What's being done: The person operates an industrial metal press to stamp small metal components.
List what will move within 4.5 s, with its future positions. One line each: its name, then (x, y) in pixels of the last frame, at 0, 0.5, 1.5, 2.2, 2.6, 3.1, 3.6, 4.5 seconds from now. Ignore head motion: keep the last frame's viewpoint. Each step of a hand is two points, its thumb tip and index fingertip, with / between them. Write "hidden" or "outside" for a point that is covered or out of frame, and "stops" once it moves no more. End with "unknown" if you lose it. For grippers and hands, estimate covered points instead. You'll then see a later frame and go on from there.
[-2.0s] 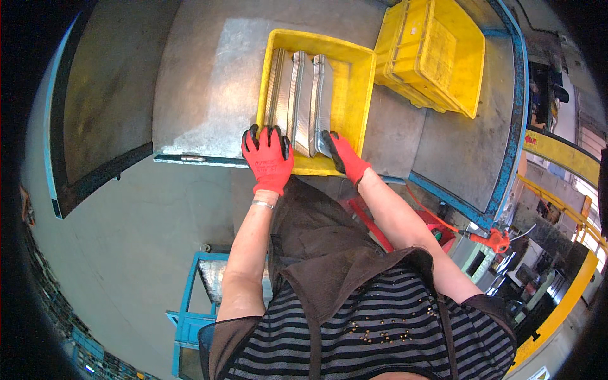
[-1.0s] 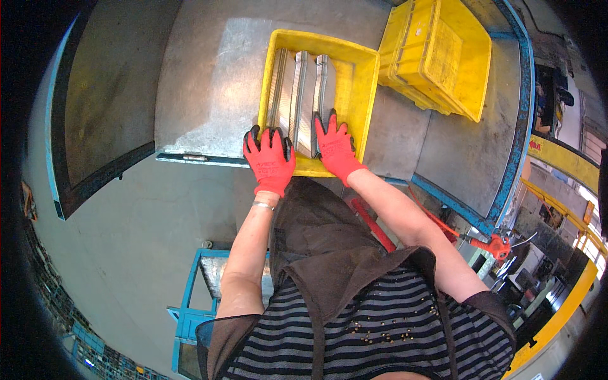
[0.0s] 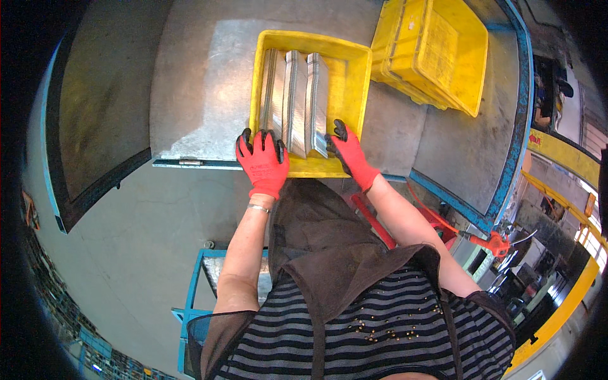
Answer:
left hand: (283, 150)/(269, 132) (279, 147)/(266, 133) (360, 187)/(362, 174) (406, 245)/(408, 237) (402, 218)/(402, 212) (397, 220)/(397, 214) (388, 221)/(397, 211) (412, 255)/(414, 250)
right hand: (325, 139)/(334, 121) (326, 131)/(328, 122) (404, 260)/(408, 254) (407, 262)/(410, 259) (405, 254)/(410, 250) (402, 256)/(407, 251) (395, 251)/(401, 247) (412, 289)/(416, 286)

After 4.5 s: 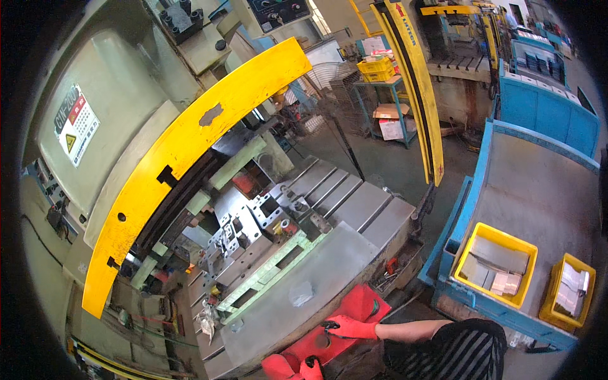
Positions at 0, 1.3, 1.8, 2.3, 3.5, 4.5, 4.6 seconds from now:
small sheet metal plate: hidden (307, 290) (300, 280) (273, 319) (225, 234) (225, 237) (222, 240)
left hand: (315, 358)/(313, 357) (280, 356)/(277, 353) (273, 361)/(271, 358) (275, 323)/(277, 317) (259, 360)/(263, 357) (254, 364)/(259, 362) (259, 369)/(261, 367)
right hand: (328, 331)/(324, 324) (316, 282)/(315, 269) (310, 273)/(308, 271) (283, 309)/(285, 308) (229, 224)/(231, 221) (230, 230)/(228, 225) (232, 228)/(230, 224)

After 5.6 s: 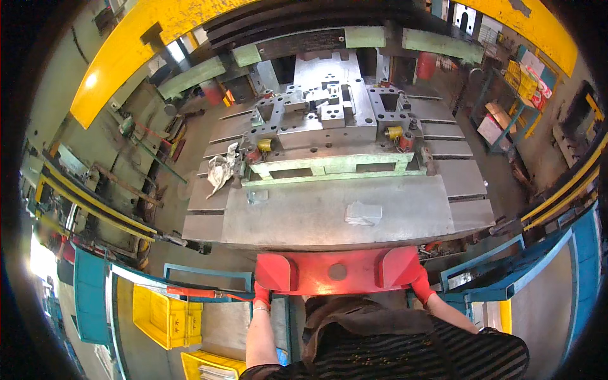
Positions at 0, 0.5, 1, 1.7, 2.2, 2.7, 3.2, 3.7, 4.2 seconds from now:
small sheet metal plate: (319, 94) (319, 94) (319, 94) (319, 94) (319, 94) (315, 101) (287, 152) (302, 219) (302, 219)
small sheet metal plate: hidden hidden (363, 208) (371, 213) (374, 213) (378, 208) (384, 217) (351, 147) (323, 84)
left hand: (254, 269)/(255, 264) (253, 269)/(254, 263) (263, 262)/(265, 258) (261, 281)/(264, 277) (253, 238)/(248, 227) (313, 99)/(302, 90) (285, 161)/(277, 153) (292, 225)/(282, 219) (254, 260)/(246, 252)
right hand: (404, 273)/(407, 265) (406, 272)/(408, 265) (421, 251)/(425, 240) (376, 206)/(386, 216) (388, 207)/(394, 212) (389, 210)/(392, 214) (397, 220)/(396, 215) (372, 146)/(372, 139) (327, 85)/(336, 80)

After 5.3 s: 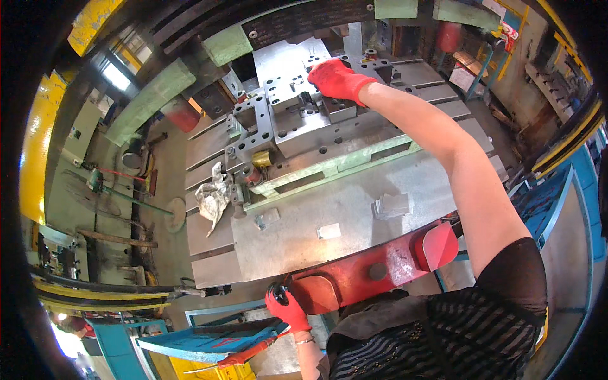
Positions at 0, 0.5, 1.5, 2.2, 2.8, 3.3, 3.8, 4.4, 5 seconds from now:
small sheet metal plate: (329, 231) (329, 231) (329, 231) (329, 231) (329, 231) (329, 231) (329, 231) (329, 231) (334, 251)
small sheet metal plate: (306, 84) (303, 86) (311, 83) (311, 83) (311, 83) (310, 86) (324, 177) (321, 235) (328, 252)
left hand: (285, 292)/(274, 288) (288, 297)/(279, 293) (276, 293)/(274, 286) (292, 294)/(289, 286) (267, 229)/(253, 225) (298, 89)/(283, 86) (309, 171)/(296, 165) (316, 235)/(302, 231) (328, 256)/(314, 245)
right hand: (322, 88)/(319, 83) (323, 90)/(321, 85) (430, 251)/(430, 244) (431, 246)/(432, 240) (441, 239)/(439, 235) (462, 280)/(463, 277) (471, 230)/(471, 219) (373, 247)/(365, 232) (343, 252)/(341, 249)

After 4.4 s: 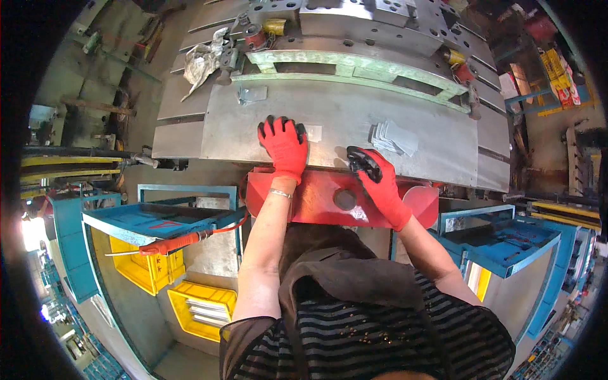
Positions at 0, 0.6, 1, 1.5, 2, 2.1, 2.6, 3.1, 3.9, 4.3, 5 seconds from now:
small sheet metal plate: (313, 133) (312, 155) (291, 208) (280, 260) (221, 324) (226, 319) (234, 306) (233, 306) (226, 307) stops
small sheet metal plate: (306, 132) (303, 153) (284, 215) (274, 267) (217, 329) (222, 324) (231, 309) (231, 309) (224, 308) stops
left hand: (300, 132)/(288, 121) (304, 158)/(294, 139) (293, 217)/(273, 208) (244, 304)/(227, 309) (220, 325)/(210, 330) (218, 326)/(209, 330) (221, 327)/(214, 332) (224, 329)/(216, 332) (234, 321)/(228, 324) (236, 321)/(230, 324) (239, 321)/(232, 324)
right hand: (358, 170)/(356, 149) (323, 161)/(321, 157) (310, 199)/(302, 195) (287, 253)/(282, 248) (225, 316)/(222, 311) (229, 310)/(227, 306) (234, 296)/(234, 293) (234, 296)/(235, 293) (222, 299)/(233, 296) (223, 298)/(228, 289) (197, 298)/(193, 287)

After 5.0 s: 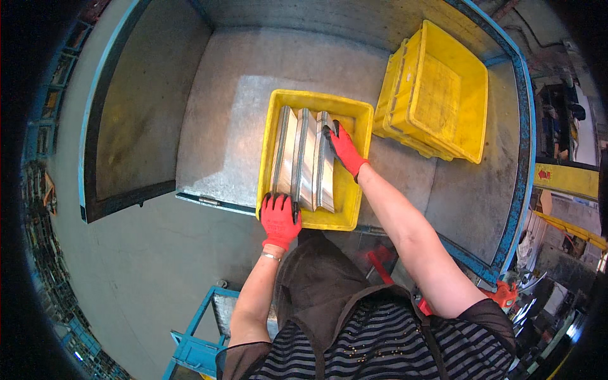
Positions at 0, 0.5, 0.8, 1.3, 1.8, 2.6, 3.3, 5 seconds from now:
left hand: (297, 211)/(289, 197) (288, 206)/(282, 196) (268, 180)/(264, 180) (415, 279)/(428, 271) (456, 306)/(469, 298) (458, 310)/(471, 302) (458, 302)/(471, 296) (457, 304)/(469, 298)
right hand: (326, 130)/(335, 120) (330, 169)/(341, 149) (384, 253)/(387, 240) (423, 346)/(426, 341) (445, 338)/(445, 338) (450, 333)/(449, 332) (450, 333)/(449, 332) (451, 343)/(451, 341)

